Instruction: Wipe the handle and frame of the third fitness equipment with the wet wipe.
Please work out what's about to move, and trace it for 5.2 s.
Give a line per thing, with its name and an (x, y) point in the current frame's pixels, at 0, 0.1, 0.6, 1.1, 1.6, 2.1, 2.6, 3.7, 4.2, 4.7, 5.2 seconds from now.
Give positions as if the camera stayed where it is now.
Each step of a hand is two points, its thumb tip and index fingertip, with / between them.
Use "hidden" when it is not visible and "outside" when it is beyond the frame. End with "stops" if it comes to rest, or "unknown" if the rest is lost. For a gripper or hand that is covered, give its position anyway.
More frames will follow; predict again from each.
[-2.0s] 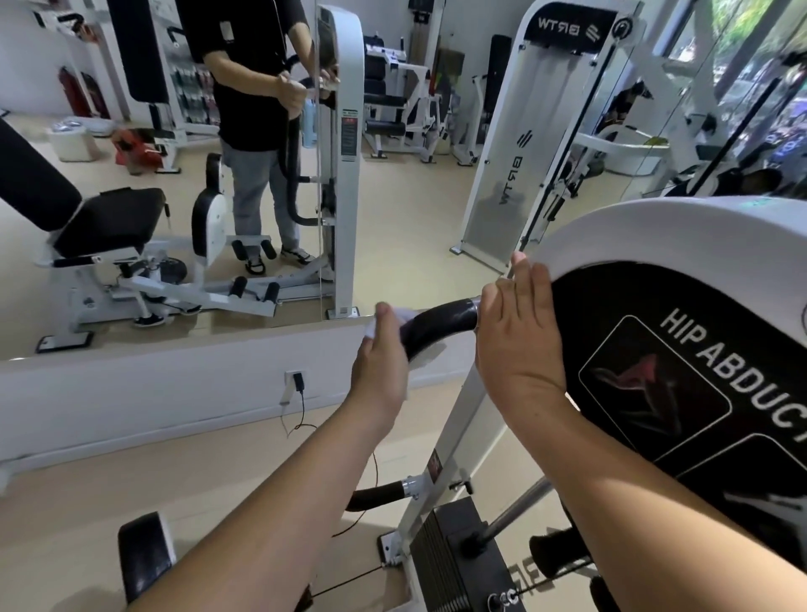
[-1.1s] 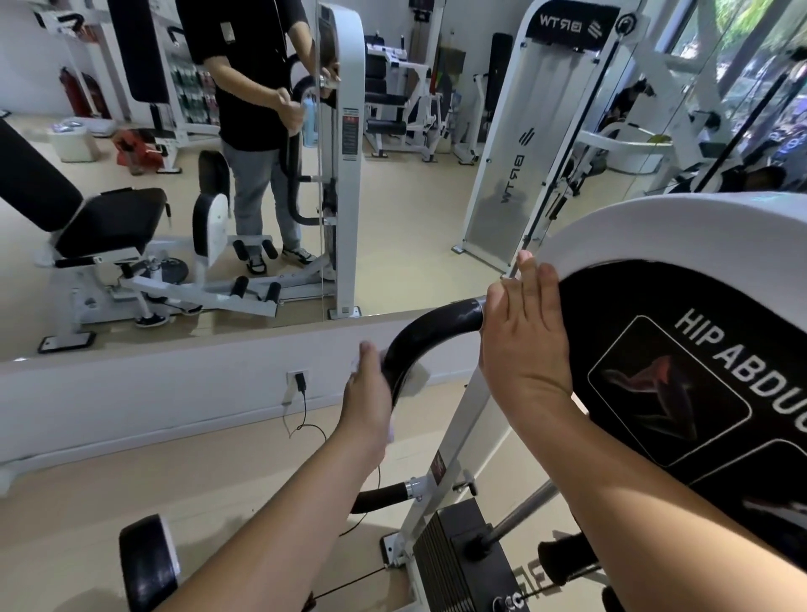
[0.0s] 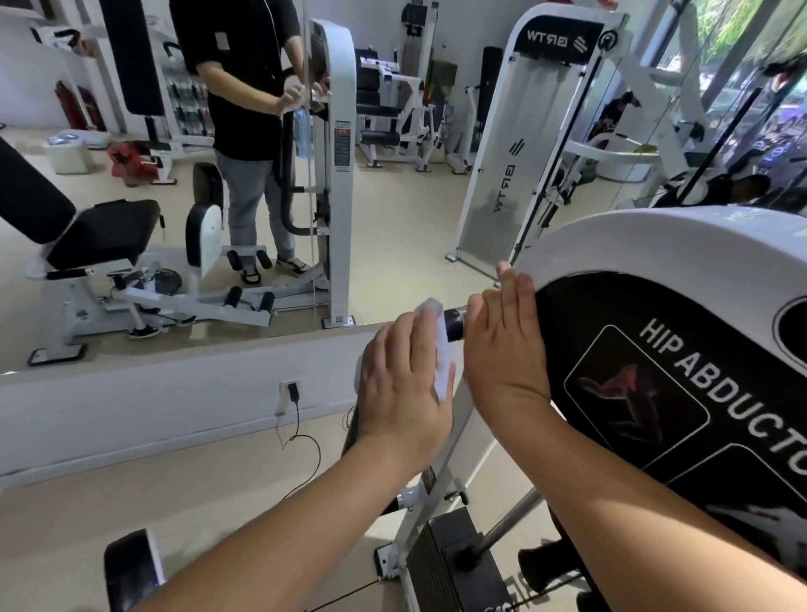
white wet wipe: (436, 347) (445, 329) (438, 343) (378, 405) (342, 491) (460, 409) (438, 346) (397, 376) (381, 383) (366, 436) (368, 447)
left hand: (441, 361)/(426, 316) (448, 322)/(439, 318) (439, 345)/(431, 320) (357, 363)/(375, 377) (320, 412)/(351, 431) (346, 398)/(355, 409) (305, 397)/(328, 413) (321, 440)/(335, 443) (324, 434)/(337, 441) (303, 459)/(318, 460) (316, 468)/(329, 467)
right hand: (484, 321)/(491, 304) (484, 320)/(493, 301) (484, 319)/(491, 302) (488, 328)/(493, 294) (370, 404)/(338, 428) (504, 379)/(482, 372) (428, 327)/(449, 352) (418, 325)/(400, 343) (381, 361)/(362, 387) (343, 417)/(356, 432) (349, 470)/(349, 447)

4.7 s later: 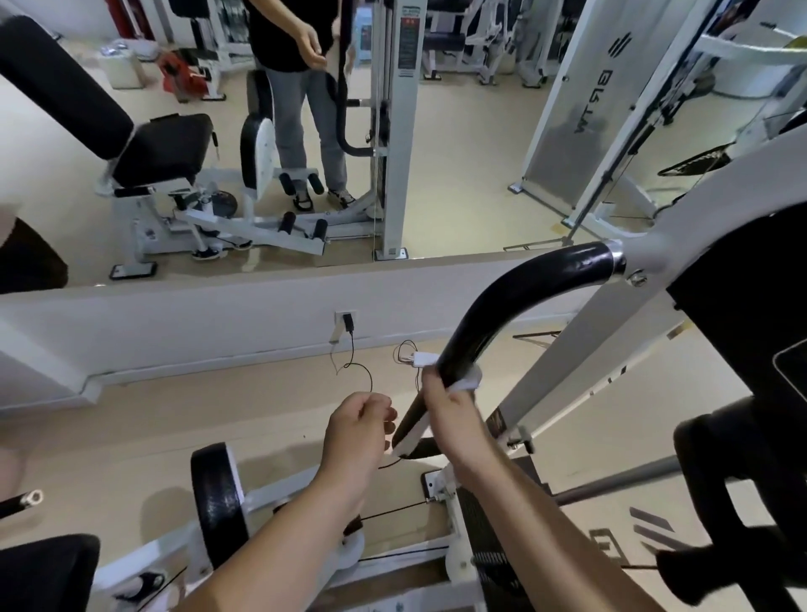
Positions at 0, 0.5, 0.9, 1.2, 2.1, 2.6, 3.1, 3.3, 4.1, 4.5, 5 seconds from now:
white wet wipe: (448, 385) (450, 397) (459, 376) (447, 380) (432, 502) (418, 375) (421, 399) (438, 413) (434, 428) (438, 422) (446, 411)
left hand: (380, 403)/(395, 405) (393, 414)/(407, 414) (394, 417)/(410, 419) (389, 415)/(402, 416) (417, 461)/(430, 467) (413, 393)/(432, 395) (417, 389)/(442, 398) (420, 382)/(447, 392) (422, 382)/(436, 400) (419, 380)/(443, 406) (421, 367)/(450, 388)
right hand: (426, 364)/(434, 378) (429, 420)/(427, 394) (436, 408)/(436, 372) (442, 401)/(440, 371) (421, 470)/(411, 469) (409, 443)/(406, 432) (392, 452)/(398, 440) (428, 455)/(430, 437) (433, 447)/(449, 442) (433, 446)/(445, 443) (433, 447)/(440, 444)

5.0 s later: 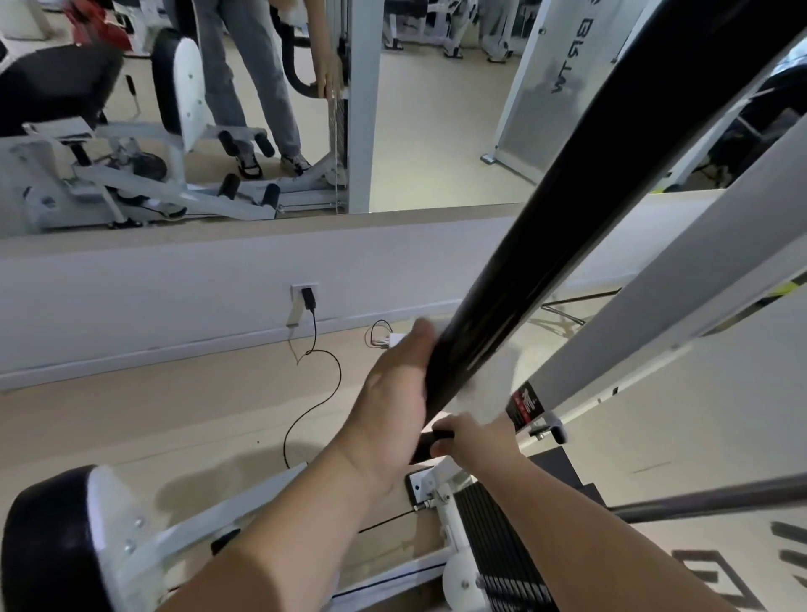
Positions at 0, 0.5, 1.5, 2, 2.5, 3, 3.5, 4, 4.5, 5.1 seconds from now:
white wet wipe: (482, 385) (469, 381) (388, 390) (391, 563) (549, 405) (402, 405) (400, 404) (398, 409) (397, 395) (394, 397)
left hand: (432, 308)/(486, 343) (421, 323)/(483, 344) (371, 394)/(411, 400) (390, 491)/(386, 459) (376, 468)/(364, 420) (356, 464)/(357, 429) (355, 461)/(367, 433) (359, 471)/(374, 441) (358, 486)/(373, 460) (347, 494)/(367, 469)
right hand: (435, 446)/(443, 441) (434, 442)/(446, 441) (437, 443)/(441, 442) (466, 422)/(371, 488) (552, 379)/(526, 378) (414, 444)/(393, 402) (400, 475)/(393, 397) (404, 476)/(386, 403) (394, 477)/(389, 397) (390, 468)/(405, 389)

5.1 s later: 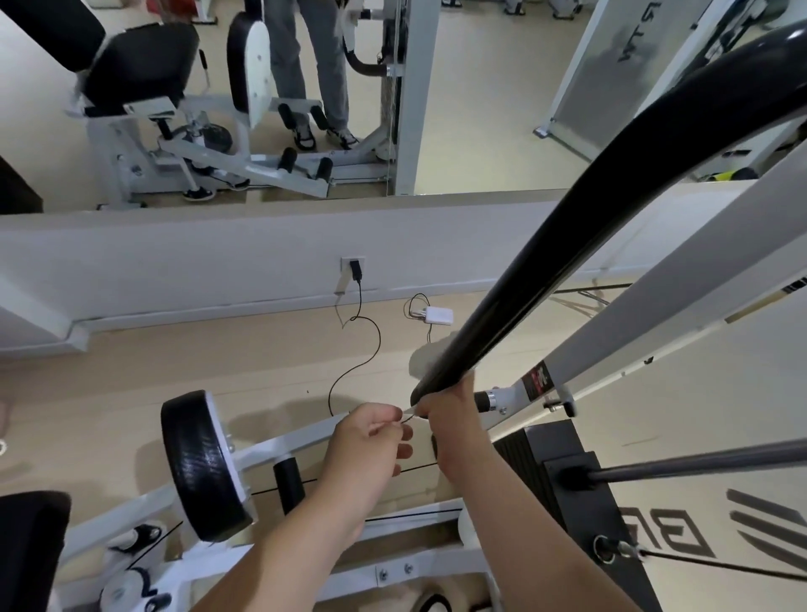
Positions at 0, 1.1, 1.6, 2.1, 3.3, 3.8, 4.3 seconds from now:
white wet wipe: (429, 362) (421, 450) (395, 457) (428, 369) (414, 383) (415, 408) (412, 385)
left hand: (391, 426)/(406, 411) (391, 407)/(401, 417) (378, 404)/(387, 419) (437, 355)/(461, 336) (410, 369)/(435, 387) (409, 374)/(432, 391) (412, 370)/(439, 380)
right hand: (422, 414)/(437, 358) (446, 418)/(457, 421) (464, 405)/(473, 383) (462, 404)/(463, 390) (456, 403)/(462, 392) (458, 404)/(463, 389) (457, 403)/(468, 394)

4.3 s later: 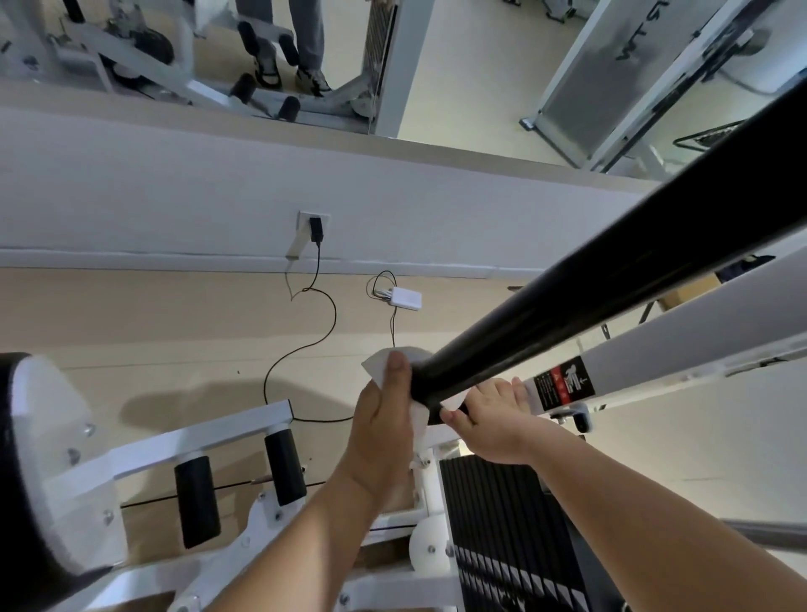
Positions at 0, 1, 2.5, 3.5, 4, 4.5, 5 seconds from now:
white wet wipe: (397, 376) (423, 429) (358, 501) (405, 372) (383, 387) (436, 404) (403, 430)
left hand: (400, 352)/(439, 371) (396, 381)/(416, 383) (333, 457)/(361, 454) (359, 471)/(361, 458) (345, 471)/(361, 453) (389, 475)/(396, 455) (356, 478)/(367, 459)
right hand: (447, 405)/(458, 393) (445, 404)/(448, 387) (436, 420)/(473, 407) (391, 434)/(427, 348) (403, 438)/(383, 378) (467, 426)/(452, 390) (430, 431)/(426, 427)

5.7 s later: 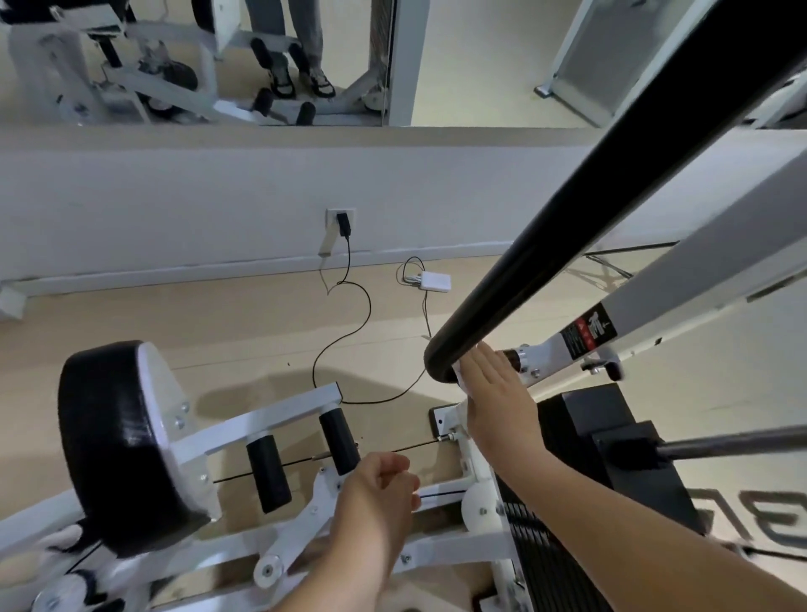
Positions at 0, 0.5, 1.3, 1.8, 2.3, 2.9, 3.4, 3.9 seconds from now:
white wet wipe: (459, 376) (491, 477) (440, 387) (481, 396) (473, 381) (511, 325) (509, 336) (502, 368)
left hand: (404, 476)/(410, 464) (476, 426)/(490, 433) (443, 347)/(452, 343) (456, 375)/(464, 364) (486, 367)/(489, 366) (506, 341)/(502, 337) (509, 347)/(504, 340) (500, 409)/(495, 356)
right hand: (472, 396)/(456, 347) (476, 403)/(460, 422) (514, 366)/(540, 350) (519, 362)/(538, 348) (534, 365)/(536, 358) (545, 368)/(538, 343) (542, 366)/(534, 343) (540, 370)/(530, 335)

